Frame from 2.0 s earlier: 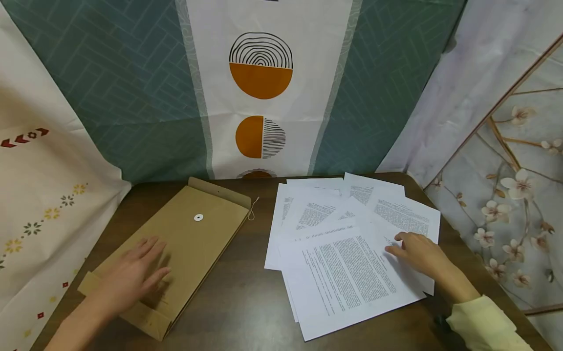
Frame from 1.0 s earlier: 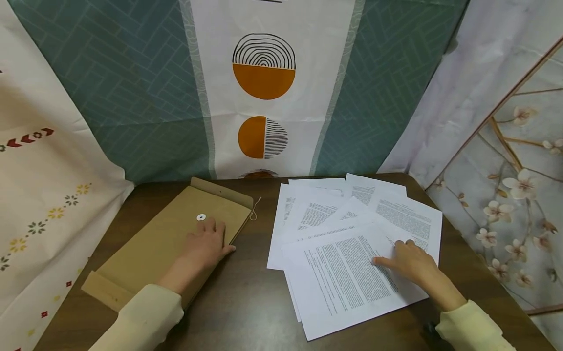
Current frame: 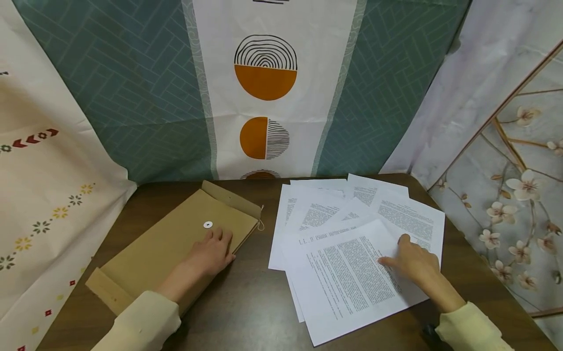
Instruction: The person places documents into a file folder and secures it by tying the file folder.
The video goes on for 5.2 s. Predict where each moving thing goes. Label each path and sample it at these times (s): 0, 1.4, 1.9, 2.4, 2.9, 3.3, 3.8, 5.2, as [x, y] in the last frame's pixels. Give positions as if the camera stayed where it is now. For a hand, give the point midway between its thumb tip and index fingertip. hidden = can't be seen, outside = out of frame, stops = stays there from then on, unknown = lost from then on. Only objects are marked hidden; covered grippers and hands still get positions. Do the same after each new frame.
brown string-tie file folder: [179, 253] [183, 262] [179, 260] [178, 261] [179, 260] [176, 261] [174, 262] [179, 264]
printed white sheet: [354, 276] [360, 269] [361, 268] [359, 269] [358, 269] [358, 269] [361, 263] [328, 201]
left hand: [229, 248] [220, 270] [222, 276] [237, 244] [241, 247] [238, 252] [234, 258] [235, 261]
right hand: [390, 257] [400, 251] [400, 252] [399, 253] [399, 253] [400, 253] [400, 249] [374, 201]

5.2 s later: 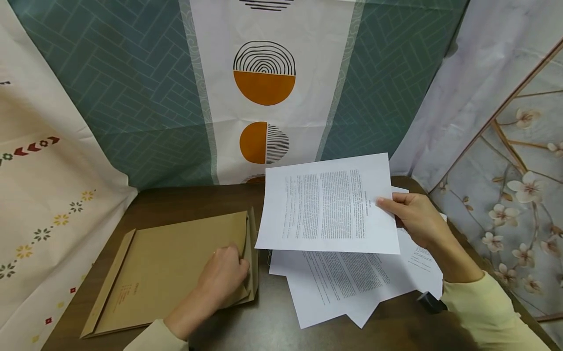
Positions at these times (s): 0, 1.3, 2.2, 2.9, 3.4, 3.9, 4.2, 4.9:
printed white sheet: [328, 205] [316, 218] [301, 238] [284, 244] [277, 246] [275, 248] [270, 247] [266, 250]
left hand: [235, 266] [239, 266] [240, 258] [244, 255] [244, 256] [247, 257] stops
right hand: [374, 204] [357, 212] [344, 225] [319, 233] [304, 235] [292, 239] [281, 240] [268, 246]

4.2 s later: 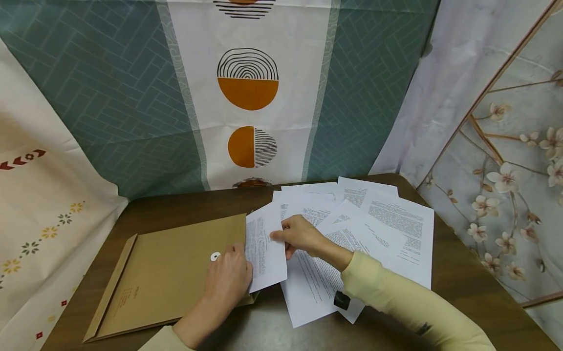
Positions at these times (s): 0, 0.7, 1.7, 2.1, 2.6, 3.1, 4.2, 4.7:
printed white sheet: [259, 249] [255, 251] [255, 254] [253, 254] [249, 252] [246, 250] stops
right hand: [270, 240] [257, 247] [261, 257] [256, 258] [251, 260] [245, 260] [245, 251] [273, 237]

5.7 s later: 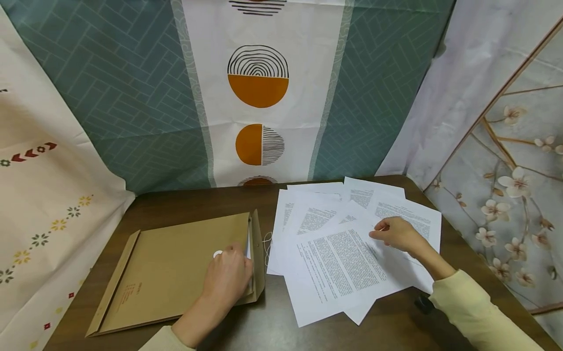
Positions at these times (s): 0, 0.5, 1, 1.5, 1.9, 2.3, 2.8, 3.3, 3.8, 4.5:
printed white sheet: [339, 266] [339, 266] [339, 266] [339, 266] [336, 262] [335, 262] [335, 261] [347, 248] [361, 233] [367, 218]
right hand: [371, 235] [386, 247] [379, 253] [377, 255] [377, 255] [378, 252] [383, 251] [392, 241] [404, 232] [412, 219]

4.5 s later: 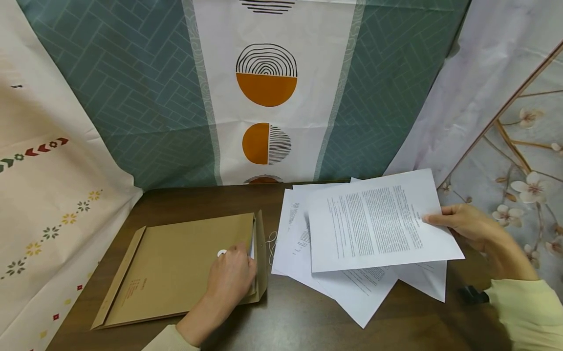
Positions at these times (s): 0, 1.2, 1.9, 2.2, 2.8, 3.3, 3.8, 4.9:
printed white sheet: [378, 222] [340, 197] [321, 216] [318, 220] [315, 237] [311, 240] [303, 241] [285, 245]
right hand: [420, 222] [386, 206] [363, 220] [360, 223] [356, 234] [350, 236] [342, 235] [319, 241]

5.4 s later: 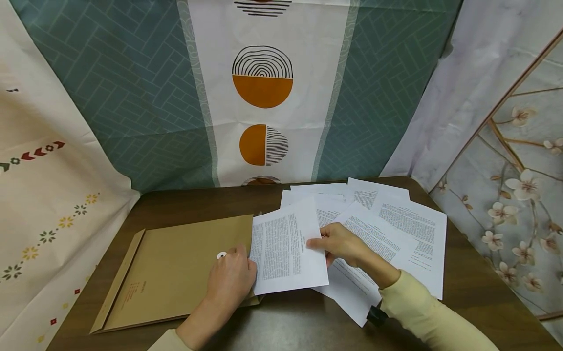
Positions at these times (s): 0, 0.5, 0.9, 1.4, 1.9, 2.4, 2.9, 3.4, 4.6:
printed white sheet: [275, 247] [274, 248] [270, 249] [267, 249] [264, 250] [261, 251] [259, 252] stops
right hand: [304, 245] [307, 246] [298, 246] [284, 245] [271, 245] [265, 249] [258, 252] [264, 258] [257, 263]

